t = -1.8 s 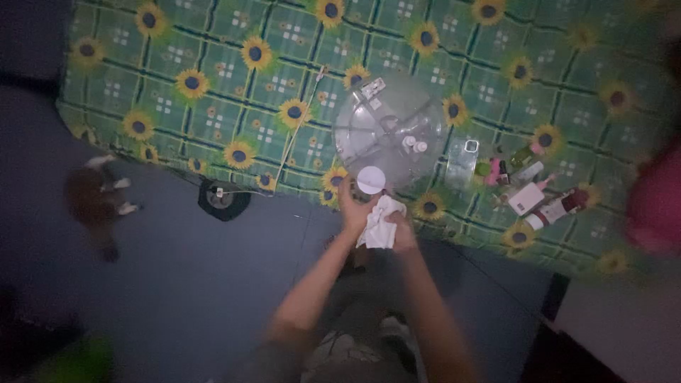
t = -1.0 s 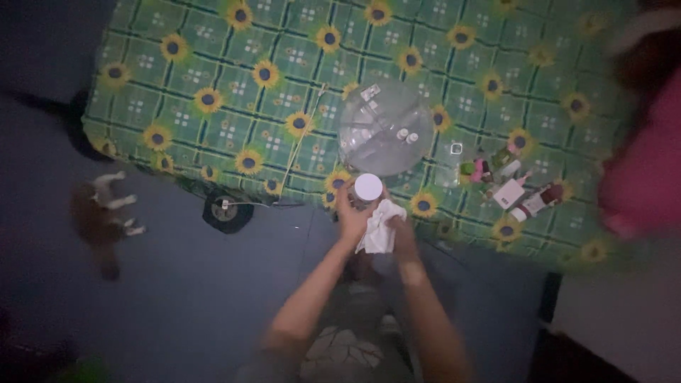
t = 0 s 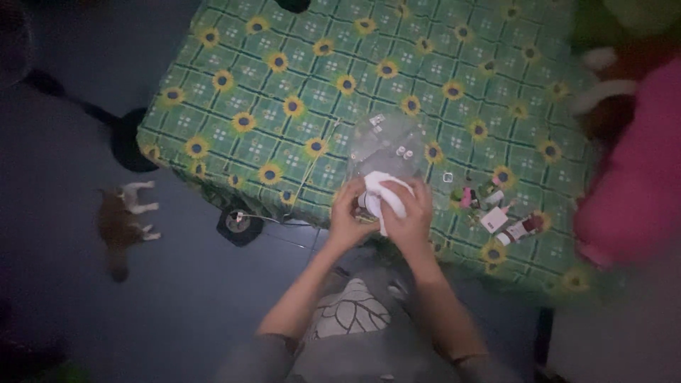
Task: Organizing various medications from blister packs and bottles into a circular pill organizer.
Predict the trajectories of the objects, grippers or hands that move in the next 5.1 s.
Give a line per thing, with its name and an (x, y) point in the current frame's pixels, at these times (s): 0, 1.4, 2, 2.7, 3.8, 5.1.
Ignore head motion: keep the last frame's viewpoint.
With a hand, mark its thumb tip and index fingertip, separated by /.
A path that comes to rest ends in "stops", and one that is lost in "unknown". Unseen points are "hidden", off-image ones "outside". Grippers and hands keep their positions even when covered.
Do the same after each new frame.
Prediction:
white wiping cloth: (386, 196) (385, 233) (382, 221) (383, 227) (387, 241) (377, 246)
round jar with white lid: (370, 200) (368, 221) (363, 226) (364, 216) (371, 228) (359, 221)
left hand: (382, 220)/(367, 186) (359, 231)/(349, 209) (367, 238)/(351, 202) (365, 226)/(352, 209) (380, 239)/(371, 216) (366, 242)/(347, 203)
right hand: (386, 202)/(385, 184) (374, 223)/(387, 205) (373, 226)/(375, 212) (381, 221)/(384, 208) (404, 220)/(386, 208) (384, 220)/(375, 208)

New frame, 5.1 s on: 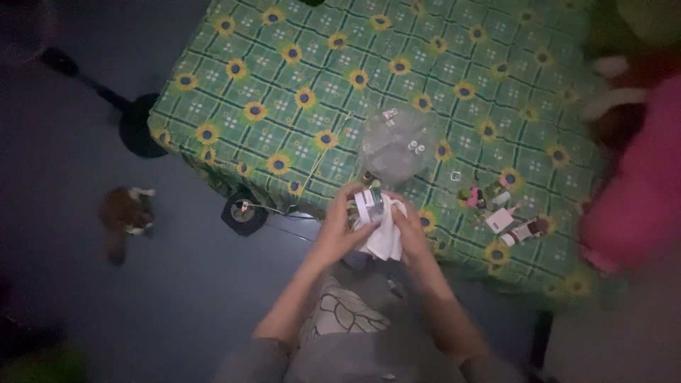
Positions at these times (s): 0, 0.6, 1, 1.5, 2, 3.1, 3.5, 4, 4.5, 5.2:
white wiping cloth: (385, 233) (375, 222) (363, 214) (344, 208) (359, 208) (377, 211) (359, 218) (380, 211) (409, 234) (498, 290)
round jar with white lid: (369, 205) (354, 205) (339, 197) (319, 195) (333, 212) (352, 208) (350, 202) (360, 208) (397, 222) (497, 273)
left hand: (376, 225)/(359, 185) (359, 228)/(345, 194) (350, 220)/(314, 180) (329, 215)/(302, 192) (329, 231)/(305, 204) (365, 229)/(333, 181) (358, 209)/(332, 173) (366, 231)/(346, 177) (399, 238)/(395, 197) (482, 274)/(482, 257)
right hand: (394, 208)/(386, 195) (380, 198)/(380, 185) (363, 195)/(361, 175) (342, 202)/(346, 179) (360, 181)/(347, 178) (377, 191)/(377, 189) (345, 216)/(359, 201) (386, 186)/(379, 185) (410, 218)/(406, 213) (511, 277)/(508, 273)

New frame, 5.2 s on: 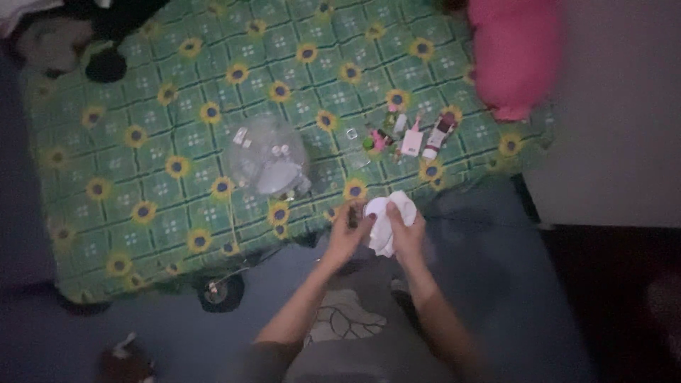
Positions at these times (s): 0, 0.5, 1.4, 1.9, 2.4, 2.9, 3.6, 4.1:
white wiping cloth: (390, 222) (414, 187) (410, 173) (400, 152) (319, 159) (276, 157) (307, 175) (313, 174)
round jar with white lid: (375, 213) (401, 176) (403, 163) (387, 155) (364, 144) stops
left hand: (372, 218)/(364, 204) (398, 181)/(392, 173) (401, 165)/(398, 160) (388, 165)/(387, 153) (313, 179)/(304, 165) (268, 179)/(262, 168) (272, 151)/(261, 136) (264, 136)/(260, 136)
right hand: (391, 206)/(391, 202) (412, 172)/(414, 174) (413, 162)/(417, 166) (403, 143)/(404, 139) (314, 146)/(316, 146) (269, 148)/(271, 143) (309, 159)/(314, 156) (316, 155)/(321, 153)

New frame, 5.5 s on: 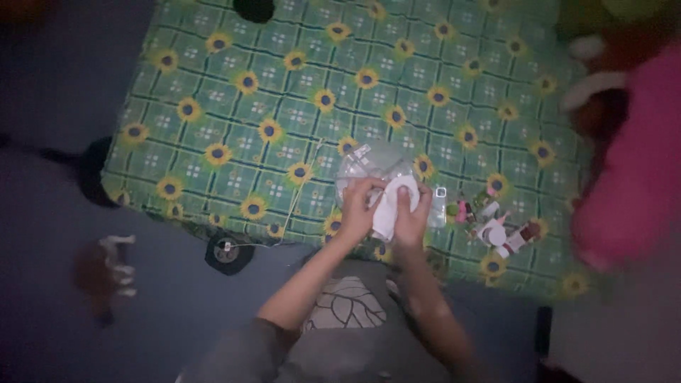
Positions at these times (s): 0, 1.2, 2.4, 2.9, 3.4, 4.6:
white wiping cloth: (394, 206) (412, 213) (407, 222) (412, 218) (420, 218) (441, 244)
small slim clear bottle: (376, 195) (383, 224) (388, 218) (395, 218) (399, 212) hidden
left hand: (385, 197)/(384, 187) (403, 242)/(390, 207) (398, 245)/(395, 209) (396, 230)/(398, 211) (399, 225)/(395, 205) (427, 243)/(434, 230)
right hand: (403, 189)/(410, 184) (433, 191)/(419, 187) (409, 209)/(409, 203) (419, 203)/(417, 195) (432, 201)/(426, 196) (461, 234)/(453, 228)

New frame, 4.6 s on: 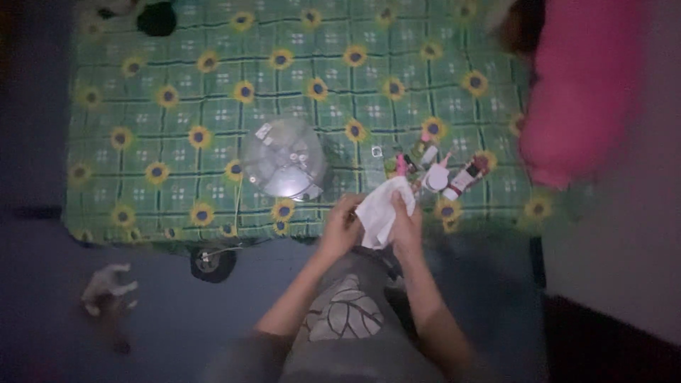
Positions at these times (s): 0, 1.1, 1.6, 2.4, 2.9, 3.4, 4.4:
white wiping cloth: (383, 211) (426, 216) (420, 218) (373, 192) (327, 185) (349, 191) (302, 198)
small slim clear bottle: hidden (423, 197) (419, 196) (407, 189) stops
small white dropper bottle: (295, 157) (295, 157) (295, 157) (295, 157) (298, 156) (302, 154) (266, 183)
left hand: (363, 213)/(367, 198) (422, 207)/(420, 200) (417, 206)/(415, 198) (360, 189)/(362, 171) (308, 176)/(307, 158) (305, 158)/(299, 150) (277, 190)/(269, 174)
right hand: (398, 195)/(392, 191) (433, 206)/(428, 205) (426, 210)/(421, 211) (373, 181)/(372, 173) (327, 178)/(327, 162) (354, 178)/(358, 172) (302, 185)/(306, 176)

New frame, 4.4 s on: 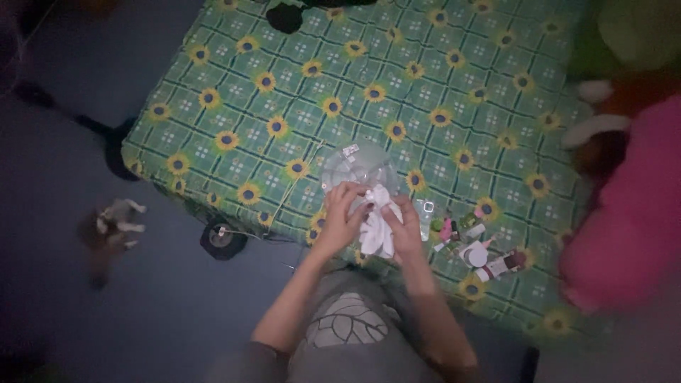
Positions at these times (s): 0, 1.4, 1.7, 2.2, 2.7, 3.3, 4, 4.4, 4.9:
white wiping cloth: (379, 221) (386, 229) (386, 226) (401, 232) (400, 237) (402, 239) (404, 235) (405, 232) (391, 240)
small white dropper bottle: (363, 198) (356, 221) (355, 219) (370, 225) (377, 220) (383, 214) (377, 218) (376, 218) (370, 208)
left hand: (370, 208)/(369, 190) (364, 229)/(352, 206) (357, 226)/(350, 209) (368, 233)/(363, 214) (374, 226)/(373, 215) (378, 220)/(377, 213) (369, 219)/(375, 216) (365, 218)/(378, 216) (368, 220)/(361, 210)
right hand: (384, 210)/(389, 203) (389, 223)/(393, 213) (382, 227)/(381, 216) (399, 218)/(398, 208) (404, 222)/(402, 212) (401, 224)/(403, 214) (406, 223)/(405, 214) (407, 220)/(406, 211) (389, 227)/(386, 214)

